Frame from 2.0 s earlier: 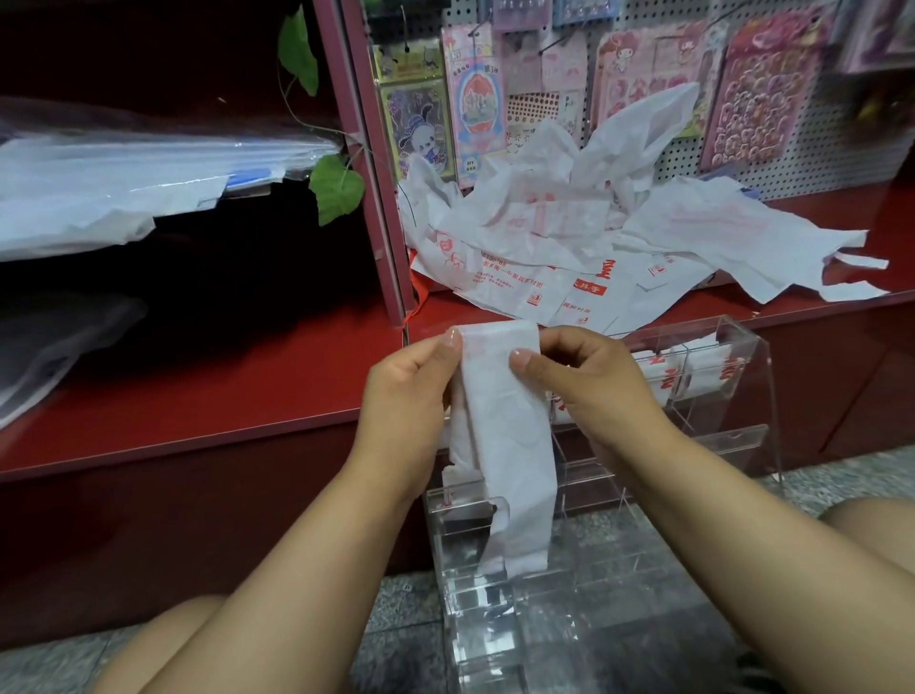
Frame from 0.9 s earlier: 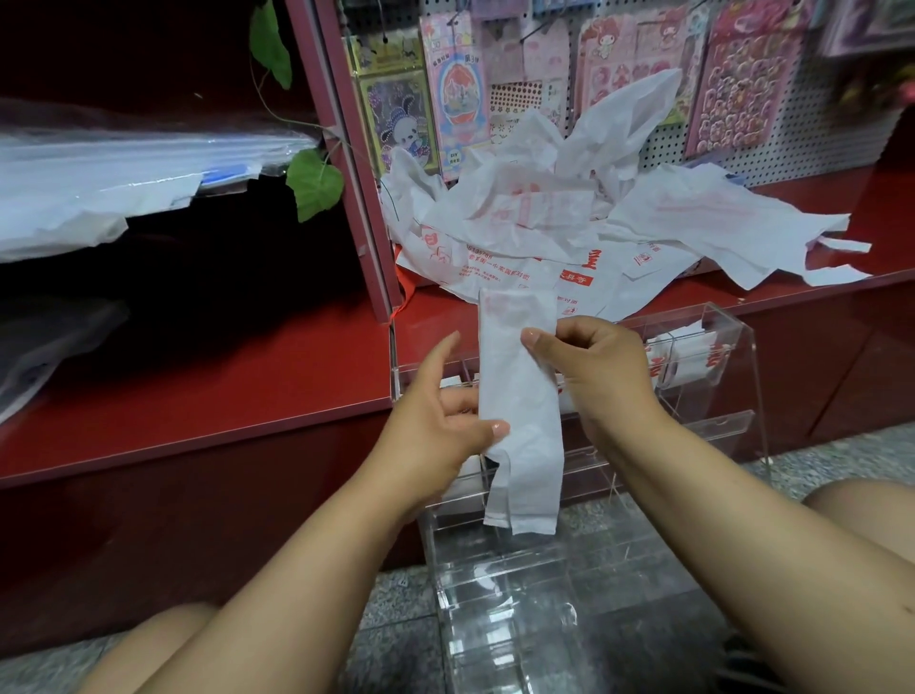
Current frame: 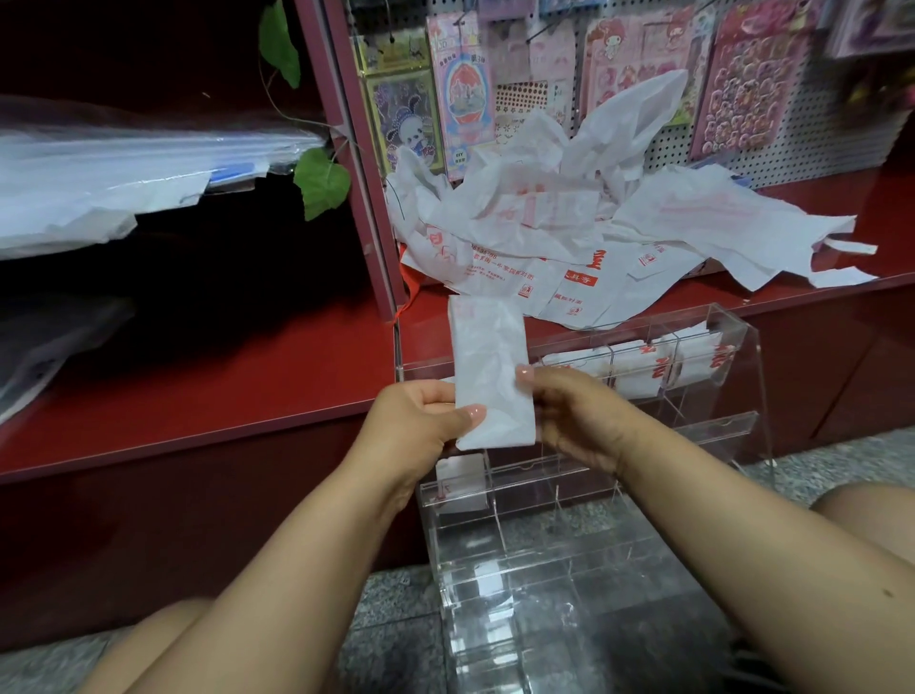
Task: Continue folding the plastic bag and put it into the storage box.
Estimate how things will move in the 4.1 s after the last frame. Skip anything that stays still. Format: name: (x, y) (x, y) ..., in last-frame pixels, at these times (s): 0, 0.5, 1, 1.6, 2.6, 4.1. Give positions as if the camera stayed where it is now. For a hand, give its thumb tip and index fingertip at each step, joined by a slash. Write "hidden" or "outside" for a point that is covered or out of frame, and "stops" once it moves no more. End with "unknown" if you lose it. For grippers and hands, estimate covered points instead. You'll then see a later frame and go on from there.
white plastic bag: (492, 375) (492, 376) (477, 364) (495, 366) (460, 466) (462, 479)
left hand: (479, 412)/(481, 401) (479, 397)/(465, 406) (469, 372)/(482, 384) (491, 379)/(479, 385) (441, 446)/(438, 453) (473, 374)/(453, 355)
right hand: (501, 378)/(484, 386) (501, 395)/(513, 314) (491, 377)/(495, 385) (506, 359)/(525, 385) (470, 444)/(476, 447) (547, 282)/(564, 271)

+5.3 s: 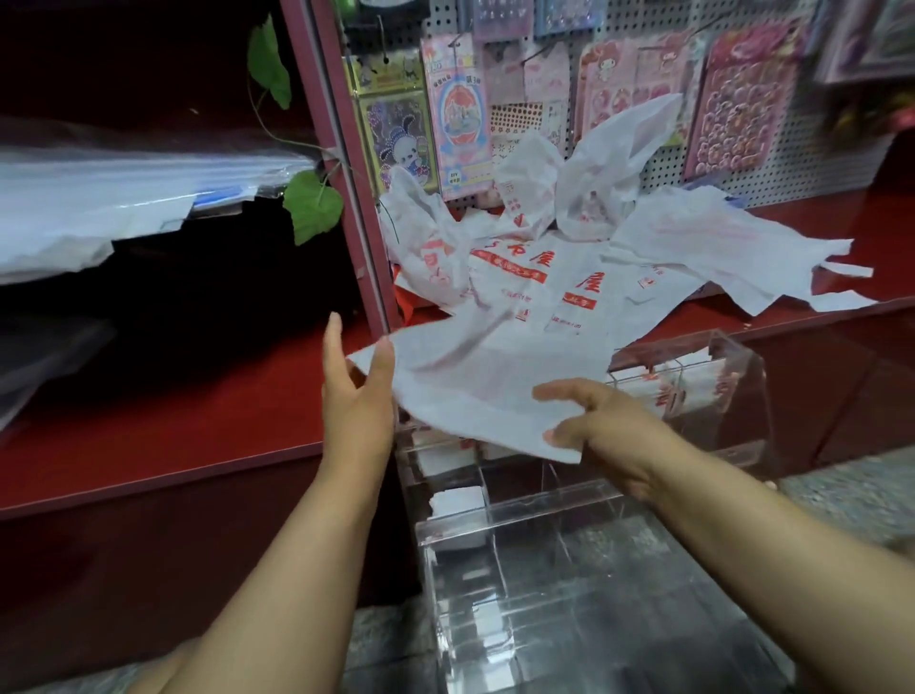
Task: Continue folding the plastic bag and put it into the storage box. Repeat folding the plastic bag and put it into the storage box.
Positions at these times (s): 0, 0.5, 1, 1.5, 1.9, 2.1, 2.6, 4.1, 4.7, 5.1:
white plastic bag with faint red print: (483, 381) (478, 471) (475, 444) (471, 457) (471, 425) (469, 411) (478, 411) (473, 404) (471, 417) (455, 441)
left hand: (387, 333)/(336, 303) (414, 415)/(361, 361) (390, 428)/(389, 391) (359, 435)/(363, 389) (355, 417)/(352, 386) (348, 402)/(341, 395) (343, 360)/(326, 350) (377, 434)/(376, 402) (450, 460)/(457, 430) (448, 386)/(462, 391)
right hand: (548, 441)/(531, 396) (583, 495)/(559, 492) (567, 434)/(547, 384) (579, 393)/(564, 357) (585, 369)/(582, 340) (594, 354)/(595, 342) (601, 332)/(623, 304) (587, 393)/(582, 364) (508, 287)/(509, 278) (471, 300)/(480, 302)

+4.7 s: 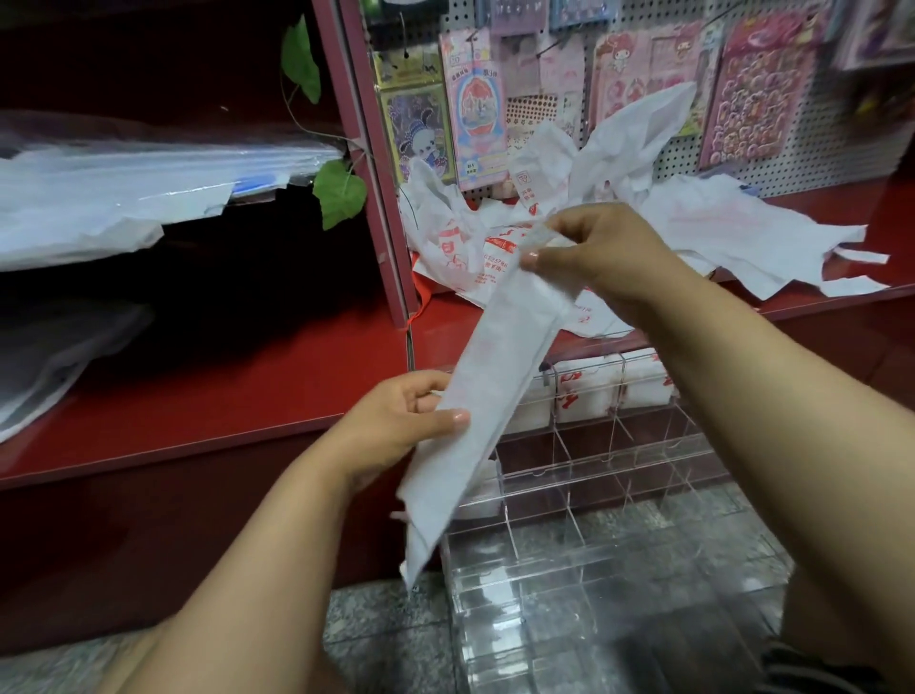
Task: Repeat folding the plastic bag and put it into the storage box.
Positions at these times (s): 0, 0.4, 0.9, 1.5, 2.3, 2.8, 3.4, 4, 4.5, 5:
white plastic bag with faint red print: (486, 384) (472, 405) (502, 389) (508, 411) (518, 417) (517, 402) (486, 368) (499, 367) (495, 354) (518, 379)
left hand: (466, 422)/(472, 398) (465, 356)/(478, 360) (487, 376)/(497, 384) (471, 343)/(485, 335) (504, 403)/(496, 338) (502, 398)/(518, 400) (476, 384)/(492, 380) (487, 388)/(476, 414) (484, 378)/(495, 386) (508, 383)/(502, 417)
right hand: (521, 264)/(522, 255) (487, 275)/(495, 278) (507, 364)/(508, 378) (523, 339)/(527, 346) (519, 360)/(529, 370) (529, 348)/(547, 339) (529, 413)/(499, 412) (514, 400)/(522, 336) (507, 379)/(509, 375) (522, 353)/(527, 362)

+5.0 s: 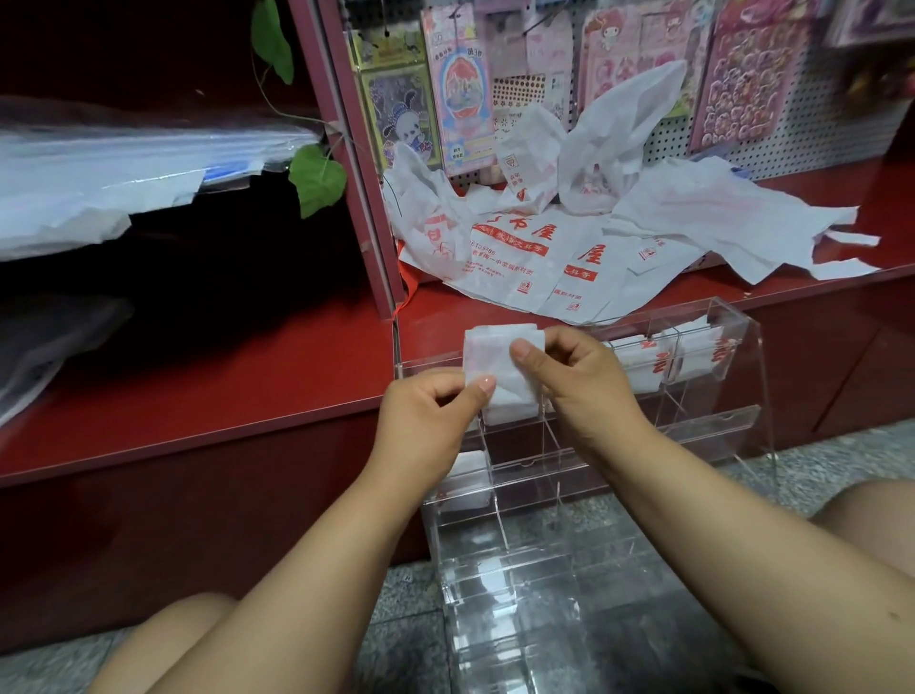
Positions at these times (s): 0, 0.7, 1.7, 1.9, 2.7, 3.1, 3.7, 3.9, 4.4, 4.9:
white plastic bag with faint red print: (503, 369) (461, 417) (460, 475) stops
white plastic bag with bold red print: (512, 256) (512, 256) (512, 256) (512, 256) (512, 256) (498, 257) (475, 328) (462, 380) (461, 415) (466, 400)
left hand: (492, 374)/(486, 409) (442, 402)/(447, 400) (443, 469)/(440, 494) (447, 463)/(441, 496) (458, 376)/(438, 346) (460, 374)/(439, 348) (411, 360)/(409, 344) (397, 390)/(399, 373) (377, 434)/(387, 406) (367, 403)/(369, 373)
right hand: (505, 343)/(511, 353) (476, 402)/(473, 400) (481, 451)/(479, 455) (472, 455)/(480, 460) (524, 301)/(549, 284) (514, 262)/(518, 264) (458, 417)/(440, 410) (504, 379)/(501, 380) (560, 415)/(576, 369) (567, 367)/(556, 319)

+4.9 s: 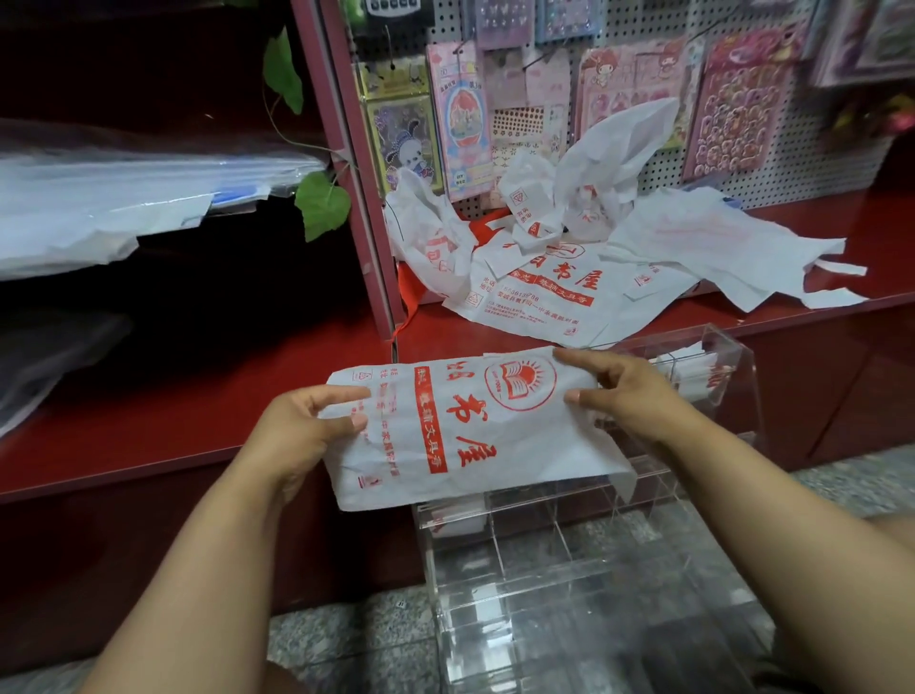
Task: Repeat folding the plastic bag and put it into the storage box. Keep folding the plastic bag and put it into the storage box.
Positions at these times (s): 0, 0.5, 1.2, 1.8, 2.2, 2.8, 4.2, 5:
white plastic bag with bold red print: (465, 425) (476, 385) (472, 383) (471, 407) (468, 398) (461, 390) (542, 369) (552, 408)
left hand: (366, 425)/(369, 396) (350, 379)/(350, 364) (315, 338)/(325, 352) (366, 399)/(362, 385) (359, 414)/(365, 394) (363, 403)/(352, 396) (524, 363)/(532, 371) (520, 304)/(542, 311)
right hand: (565, 393)/(554, 345) (584, 350)/(588, 302) (588, 319)/(585, 311) (573, 370)/(579, 363) (571, 390)/(560, 368) (565, 381)/(563, 369) (544, 350)/(534, 352) (559, 349)/(564, 351)

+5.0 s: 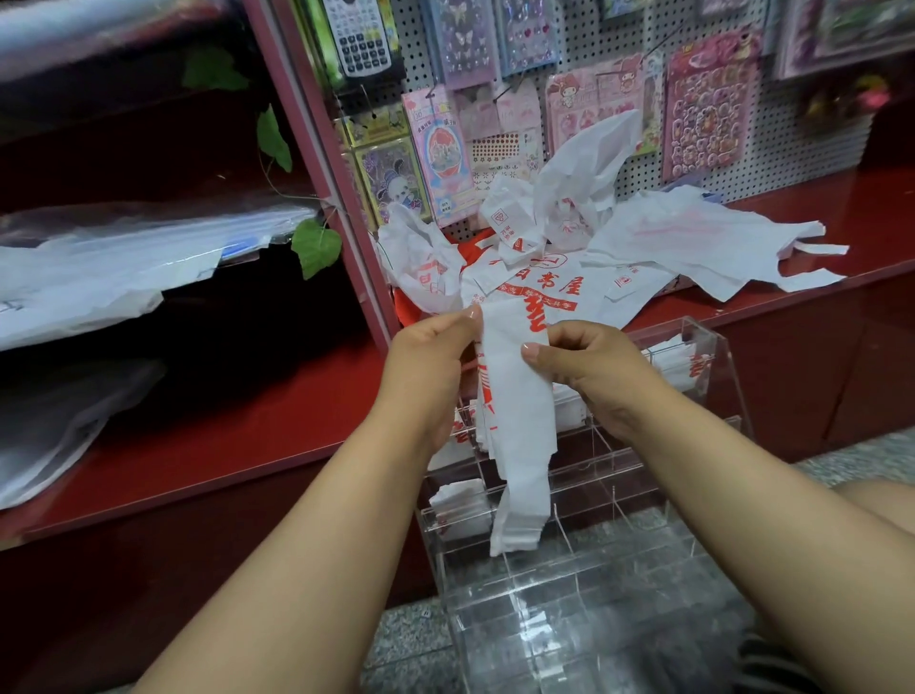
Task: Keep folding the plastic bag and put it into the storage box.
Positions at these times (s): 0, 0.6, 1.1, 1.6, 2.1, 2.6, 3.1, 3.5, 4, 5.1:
white plastic bag with bold red print: (516, 405) (523, 401) (523, 402) (481, 369) (471, 373) (494, 385) (479, 383) (485, 371) (501, 399) (517, 490)
left hand: (479, 316)/(502, 321) (515, 377)/(514, 323) (508, 388)/(499, 323) (486, 383)/(475, 410) (473, 394)/(465, 423) (489, 426)/(471, 416) (475, 386)/(472, 403) (484, 384)/(487, 403) (495, 409)/(486, 412) (500, 463)/(498, 478)
right hand: (521, 352)/(524, 354) (527, 341)/(532, 348) (522, 342)/(531, 346) (502, 368)/(511, 356) (511, 417)/(481, 414) (501, 406)/(499, 352) (494, 403)/(508, 376) (508, 391)/(508, 397) (511, 373)/(517, 389) (532, 463)/(538, 476)

